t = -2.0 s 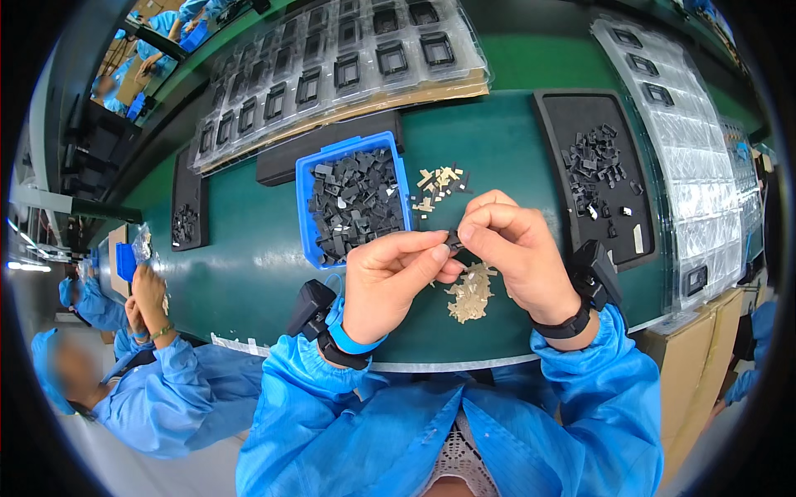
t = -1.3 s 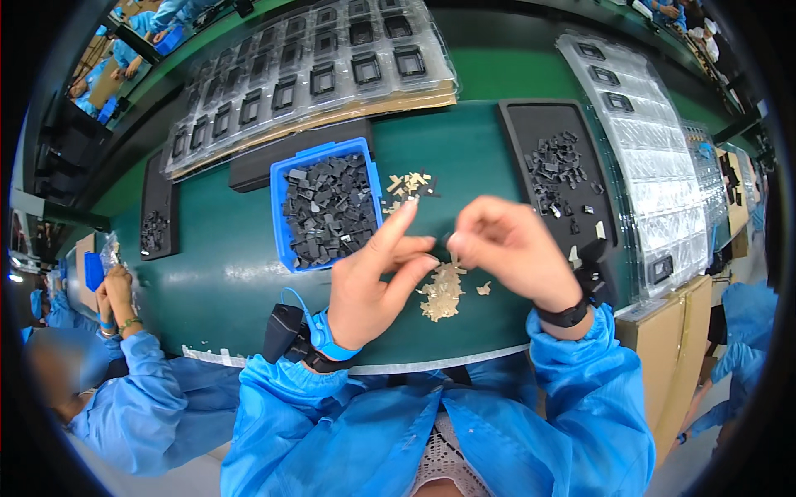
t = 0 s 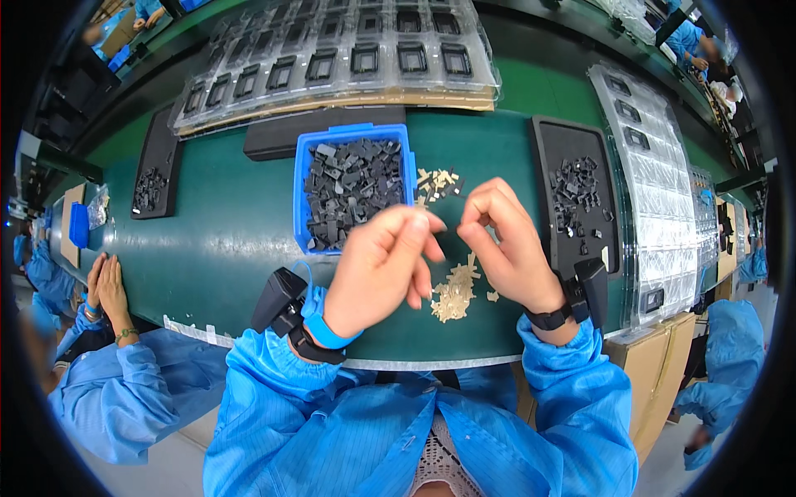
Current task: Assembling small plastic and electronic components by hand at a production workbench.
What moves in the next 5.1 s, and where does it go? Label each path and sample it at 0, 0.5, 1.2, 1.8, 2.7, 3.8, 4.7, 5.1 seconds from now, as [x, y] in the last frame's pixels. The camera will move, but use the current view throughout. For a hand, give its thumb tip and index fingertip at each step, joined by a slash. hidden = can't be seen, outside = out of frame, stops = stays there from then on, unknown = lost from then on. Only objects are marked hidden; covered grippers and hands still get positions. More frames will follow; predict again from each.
small flex circuit sticker: [464, 227] [449, 225] [448, 242] [452, 245] [446, 245] [482, 286] stops
left hand: [420, 218]/[438, 230] [449, 243]/[456, 247] [438, 251]/[442, 250] [440, 263]/[446, 248] [433, 240]/[437, 252] [464, 286]/[465, 272] [463, 288]/[466, 279] [468, 292]/[467, 277]
right hand: [460, 230]/[469, 222] [462, 228]/[457, 228] [460, 252]/[462, 239] [462, 251]/[467, 243] [467, 272]/[467, 266] [464, 280]/[474, 274] [464, 286]/[476, 276] [465, 287]/[477, 276]

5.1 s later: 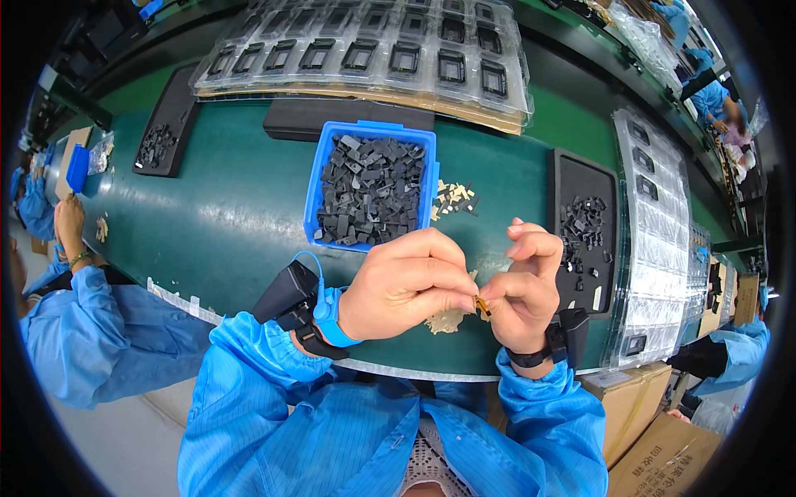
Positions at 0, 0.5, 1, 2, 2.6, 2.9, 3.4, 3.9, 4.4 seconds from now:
small flex circuit sticker: [481, 306] [479, 307] [498, 252] [490, 232] [501, 228] [482, 247] [475, 256] [470, 253] [470, 252]
small black plastic part: hidden hidden hidden [399, 192] [470, 248] [459, 244] [459, 252] stops
left hand: [466, 308]/[469, 294] [465, 310]/[465, 298] [458, 308]/[449, 300] [395, 188]/[392, 184] [459, 259]/[466, 239] [448, 250]/[455, 237] [446, 253]/[453, 243] stops
right hand: [464, 304]/[477, 294] [461, 306]/[475, 298] [494, 260]/[505, 256] [493, 242]/[504, 236] [480, 260]/[497, 232] [486, 252]/[492, 248] [480, 261]/[489, 258] stops

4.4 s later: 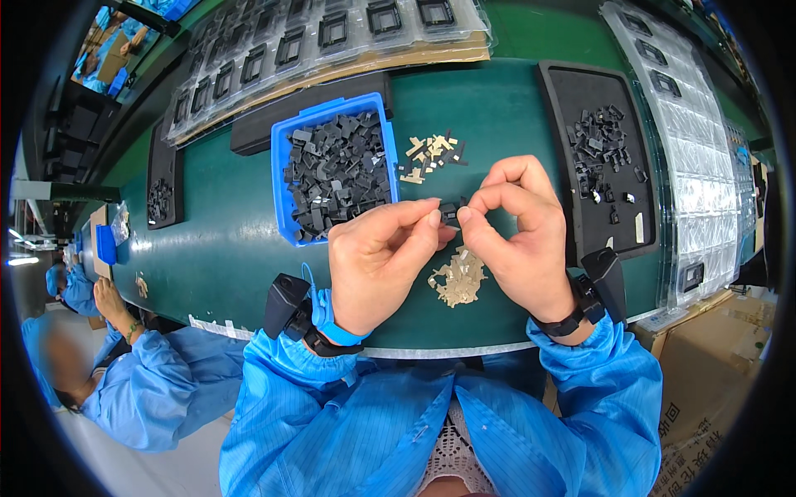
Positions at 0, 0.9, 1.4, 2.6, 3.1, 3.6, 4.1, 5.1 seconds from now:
left hand: [432, 220]/[436, 206] [427, 220]/[432, 208] [427, 225]/[431, 211] [434, 222]/[450, 210] [422, 220]/[438, 212] [433, 221]/[446, 208] [430, 222]/[445, 211] [438, 242]/[448, 207]
right hand: [467, 218]/[476, 212] [464, 220]/[473, 215] [461, 223]/[475, 216] [465, 226]/[462, 225] [468, 229]/[457, 231] [465, 230]/[462, 224] [451, 228]/[461, 218] [451, 225]/[451, 225]

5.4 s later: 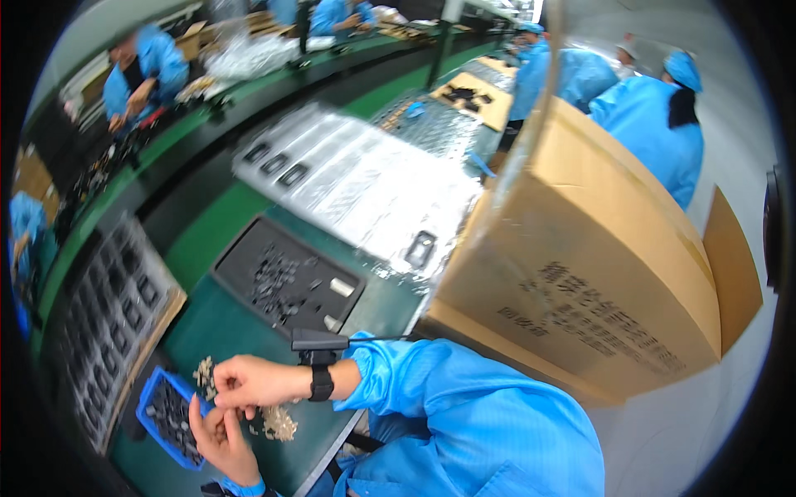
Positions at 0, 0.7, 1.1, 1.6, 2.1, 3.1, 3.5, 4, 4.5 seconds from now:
small flex circuit sticker: hidden hidden hidden hidden hidden [227, 363] [227, 394] [221, 392] [232, 401]
left hand: [224, 412]/[192, 393] [203, 408]/[181, 392] [153, 432]/[157, 408] [157, 427]/[166, 408] [156, 432]/[163, 414] [193, 402]/[201, 392] [213, 401]/[229, 394] [231, 402]/[232, 396] [236, 409]/[239, 407]
right hand: [216, 400]/[233, 399] [311, 261]/[306, 255] [231, 346]/[225, 336] [235, 354]/[231, 345] [216, 357]/[214, 354] [230, 352]/[226, 350] [230, 381]/[218, 383] [223, 390]/[224, 388] [235, 398]/[232, 391]

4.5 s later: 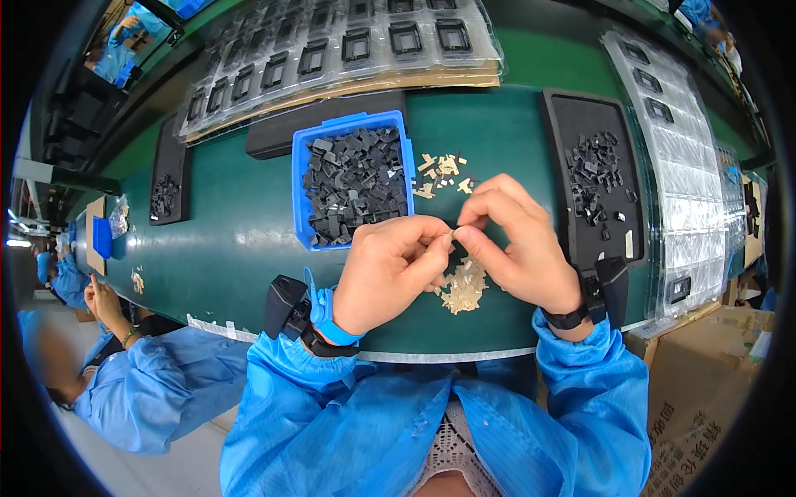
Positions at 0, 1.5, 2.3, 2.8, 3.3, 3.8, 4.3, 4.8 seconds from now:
small flex circuit sticker: [453, 232] [450, 228] [469, 265] [489, 265] [487, 258] [478, 189] [487, 186] [488, 177]
left hand: [447, 244]/[448, 242] [437, 231]/[444, 232] [453, 254]/[461, 267] [470, 272]/[468, 259] [470, 272]/[462, 258] [468, 281]/[458, 272] [370, 191]/[371, 176] [380, 164]/[374, 165]
right hand: [463, 235]/[469, 226] [496, 249]/[493, 243] [468, 261]/[468, 247] [470, 261]/[480, 254] [471, 257]/[485, 247] [485, 192]/[495, 192] [494, 192]/[501, 190] [499, 182]/[508, 183]

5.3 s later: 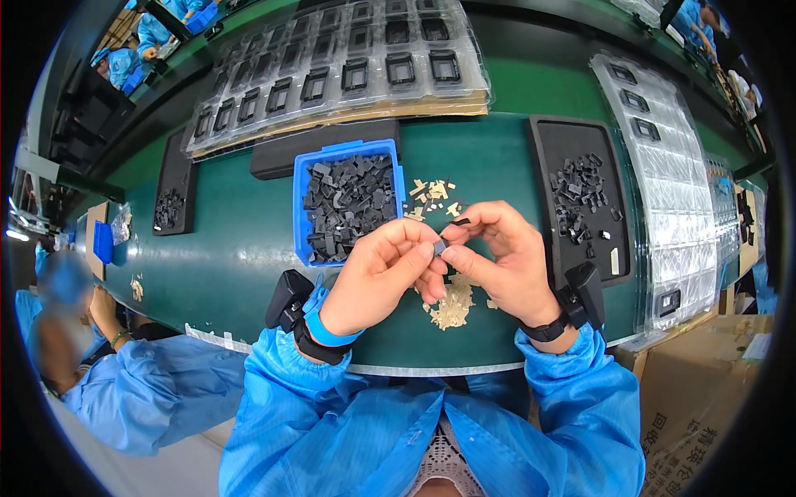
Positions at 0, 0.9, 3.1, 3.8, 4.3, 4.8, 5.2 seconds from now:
small flex circuit sticker: [460, 222] [461, 230] [452, 238] stops
left hand: [427, 244]/[438, 244] [421, 234]/[431, 224] unknown
right hand: [448, 254]/[459, 221] [465, 234]/[469, 233] [457, 248]/[468, 245] stops

